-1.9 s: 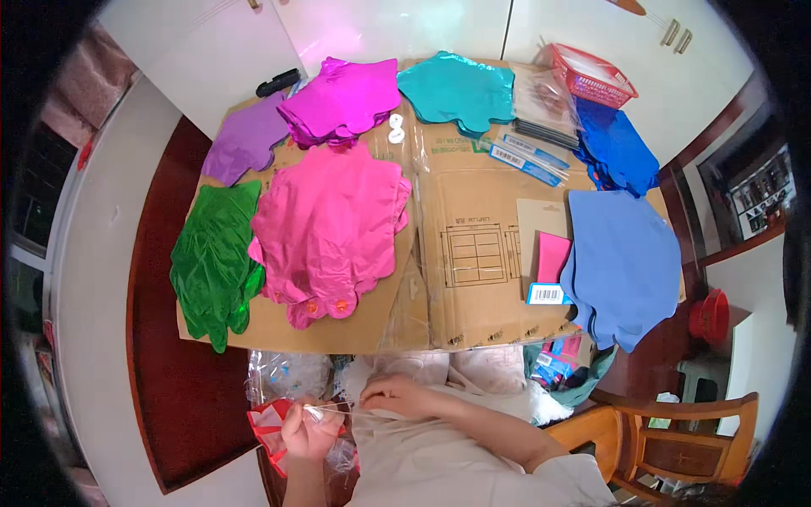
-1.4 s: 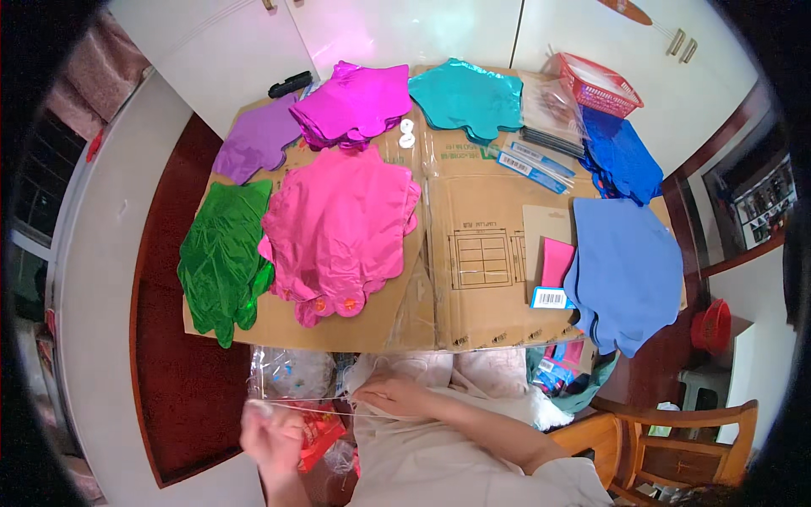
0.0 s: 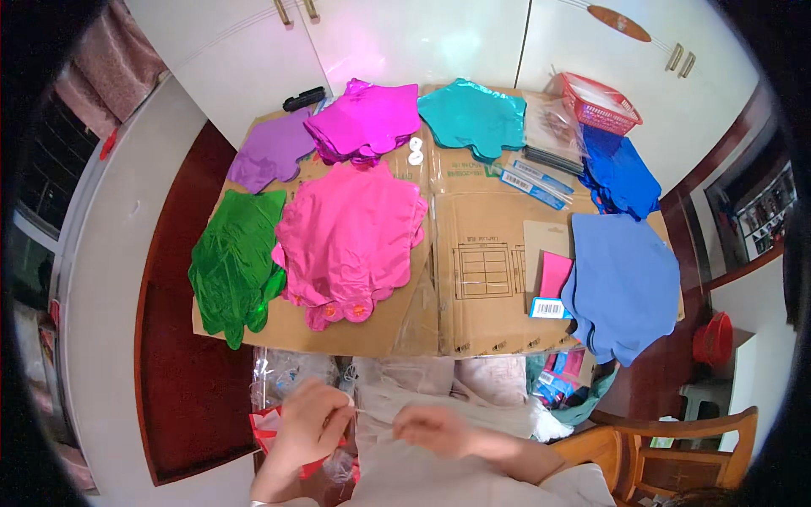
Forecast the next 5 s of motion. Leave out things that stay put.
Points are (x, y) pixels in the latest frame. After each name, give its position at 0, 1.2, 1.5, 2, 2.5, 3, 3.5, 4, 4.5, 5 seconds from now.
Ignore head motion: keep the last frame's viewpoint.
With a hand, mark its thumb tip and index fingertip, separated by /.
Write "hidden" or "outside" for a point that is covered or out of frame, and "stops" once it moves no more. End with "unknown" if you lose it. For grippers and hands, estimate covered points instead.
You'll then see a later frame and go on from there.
white ribbon coil: (347, 402) (401, 438) (399, 430) (407, 438) (409, 428) (402, 393) (405, 408) (399, 390) (406, 403) (406, 402)
left hand: (353, 415)/(350, 413) (397, 438)/(409, 431) (398, 436)/(408, 429) (397, 436)/(412, 429) (399, 432)/(407, 427) (397, 409)/(408, 395) (403, 415)/(413, 409) (395, 403)/(405, 392) (401, 413)/(408, 403) (400, 410)/(384, 394)
right hand: (398, 437)/(385, 427) (428, 418)/(418, 409) (422, 426)/(412, 417) (430, 411)/(422, 405) (425, 416)/(416, 411) (414, 420)/(411, 414) (418, 402)/(412, 395) (417, 417)/(411, 405) (415, 409)/(403, 392) (413, 407)/(412, 397)

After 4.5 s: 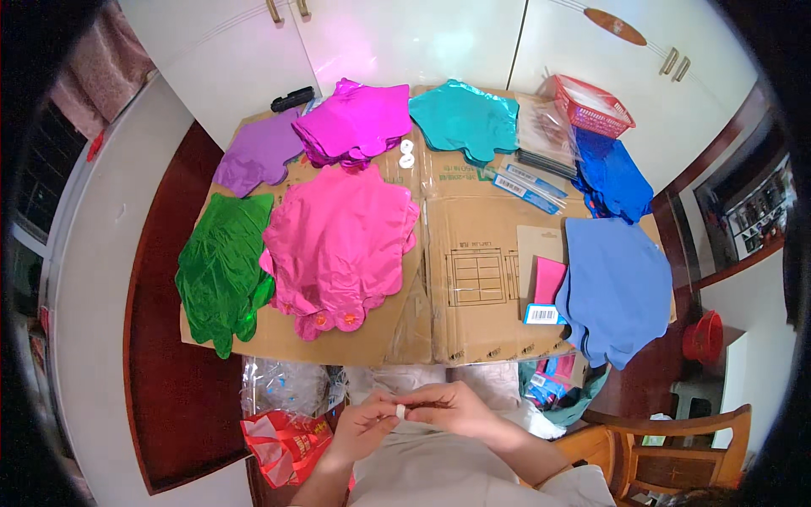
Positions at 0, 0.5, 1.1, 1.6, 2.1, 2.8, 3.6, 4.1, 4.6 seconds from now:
white ribbon coil: (400, 411) (401, 410) (396, 161) stops
white ribbon coil: hidden hidden hidden hidden (418, 390) (415, 394) (403, 395) (428, 400) (429, 406)
left hand: (395, 421)/(402, 411) (395, 419)/(378, 403) (350, 396)/(346, 388) (361, 403)/(359, 395) (395, 403)/(393, 393) (370, 384)/(367, 377) (351, 397)/(349, 391) (410, 409)/(410, 401) (286, 379)/(286, 376)
right hand: (410, 417)/(398, 401) (408, 415)/(406, 405) (398, 155)/(401, 151) (394, 172)/(382, 160) (430, 401)/(431, 393) (427, 405)/(428, 398) (425, 407)/(425, 401) (444, 403)/(445, 399) (604, 402)/(605, 400)

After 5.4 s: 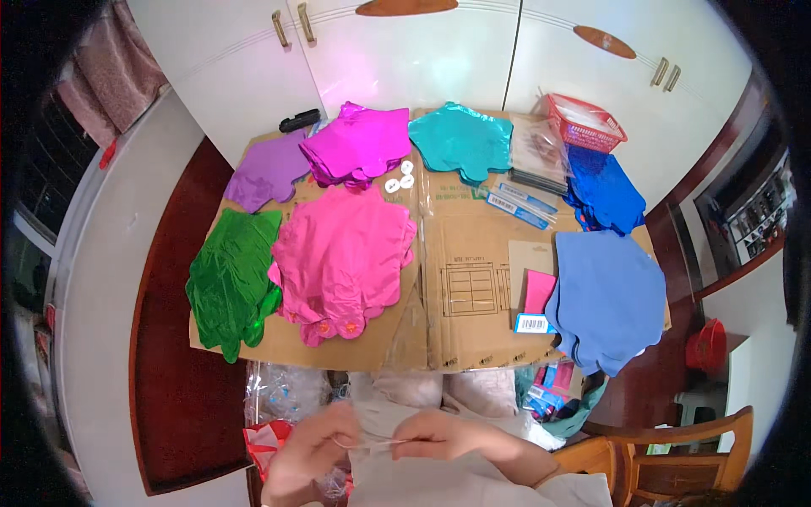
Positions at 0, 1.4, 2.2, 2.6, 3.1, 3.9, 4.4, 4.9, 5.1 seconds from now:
white ribbon coil: (370, 444) (394, 460) (350, 410) (360, 418) (341, 419) (319, 414) (347, 419) (316, 413) (344, 431)
left hand: (356, 446)/(353, 444) (388, 459)/(396, 455) (346, 422)/(348, 419) (355, 421)/(359, 414) (331, 427)/(334, 423) (326, 424)/(330, 417) (341, 417)/(342, 414) (313, 415)/(321, 418) (335, 429)/(339, 425)
right hand: (401, 455)/(395, 454) (419, 423)/(413, 419) (379, 437)/(372, 432) (382, 435)/(372, 425) (374, 430)/(365, 418) (363, 423)/(355, 414) stops

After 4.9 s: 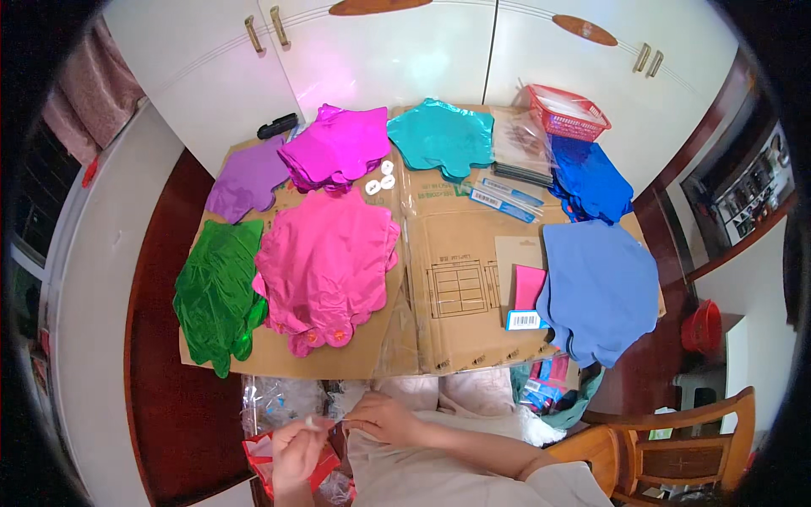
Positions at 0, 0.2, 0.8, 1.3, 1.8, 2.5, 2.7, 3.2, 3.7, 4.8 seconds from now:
white ribbon coil: (312, 423) (341, 439) (270, 428) hidden (203, 459) (377, 393) (403, 453) (412, 455) (414, 445) (402, 417)
left hand: (308, 426)/(316, 428) (332, 438)/(335, 434) (262, 428)/(273, 438) (90, 476)/(104, 485) (213, 472)/(203, 460) (383, 410)/(389, 395) (397, 456)/(407, 447) (403, 459)/(413, 451) (404, 449)/(415, 439) (396, 428)/(407, 413)
right hand: (351, 428)/(348, 423) (353, 429)/(351, 424) (349, 432)/(346, 426) (346, 426)/(339, 420) (528, 419)/(529, 396) (415, 438)/(409, 436) (427, 416)/(422, 414) (433, 436)/(423, 435) (429, 431)/(420, 425) (415, 416)/(408, 407)

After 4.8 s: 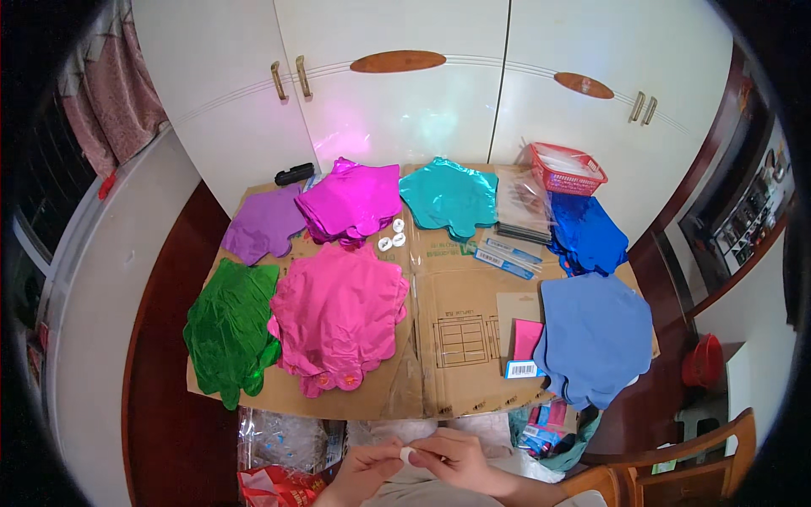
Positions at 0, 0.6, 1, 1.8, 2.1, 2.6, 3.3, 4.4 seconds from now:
white ribbon coil: (407, 455) (415, 443) (416, 446) (411, 405) (387, 264) (386, 233) stops
left hand: (401, 464)/(412, 451) (412, 454)/(422, 439) (410, 458)/(418, 451) (387, 429)/(379, 414) (358, 427)/(357, 419) (349, 433)/(349, 425) (376, 448)/(372, 439) (385, 457)/(387, 450)
right hand: (419, 454)/(413, 446) (423, 457)/(429, 452) (432, 455)/(425, 446) (423, 398)/(417, 395) (393, 255)/(397, 254) (392, 234)/(393, 231) (420, 452)/(417, 445) (412, 457)/(412, 452)

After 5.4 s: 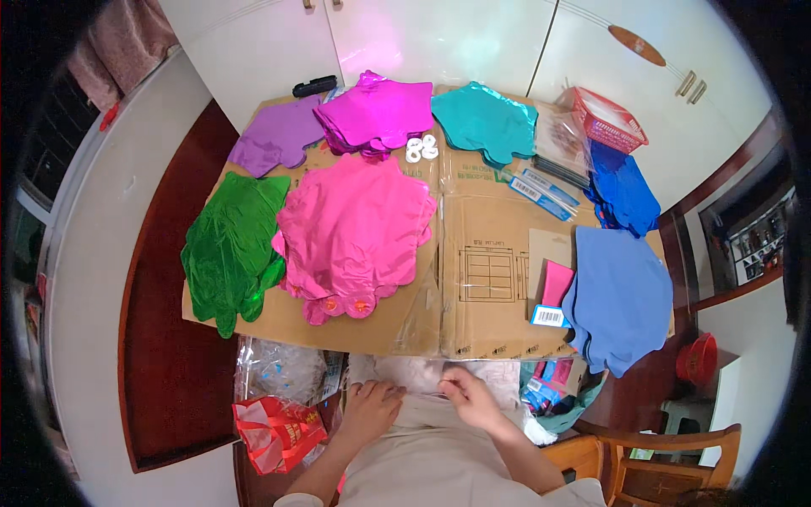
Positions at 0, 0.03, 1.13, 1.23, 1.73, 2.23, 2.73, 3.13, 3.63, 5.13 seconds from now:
white ribbon strand: (423, 393) (425, 395) (329, 395) (342, 404) (432, 450) (427, 394) (400, 427) (394, 390) (390, 405) (343, 404)
left hand: (399, 407)/(403, 391) (399, 407)/(402, 391) (277, 391)/(275, 386) (318, 420)/(327, 412) (412, 444)/(423, 437) (322, 388)/(326, 381) (383, 440)/(390, 431) (365, 395)/(370, 392) (388, 411)/(388, 407) (330, 401)/(337, 401)
right hand: (444, 385)/(442, 385) (448, 387)/(446, 387) (598, 420)/(604, 403) (521, 459)/(530, 413) (435, 451)/(425, 431) (544, 427)/(547, 411) (417, 433)/(408, 430) (420, 400)/(414, 401) (403, 429)/(399, 423) (360, 401)/(356, 393)

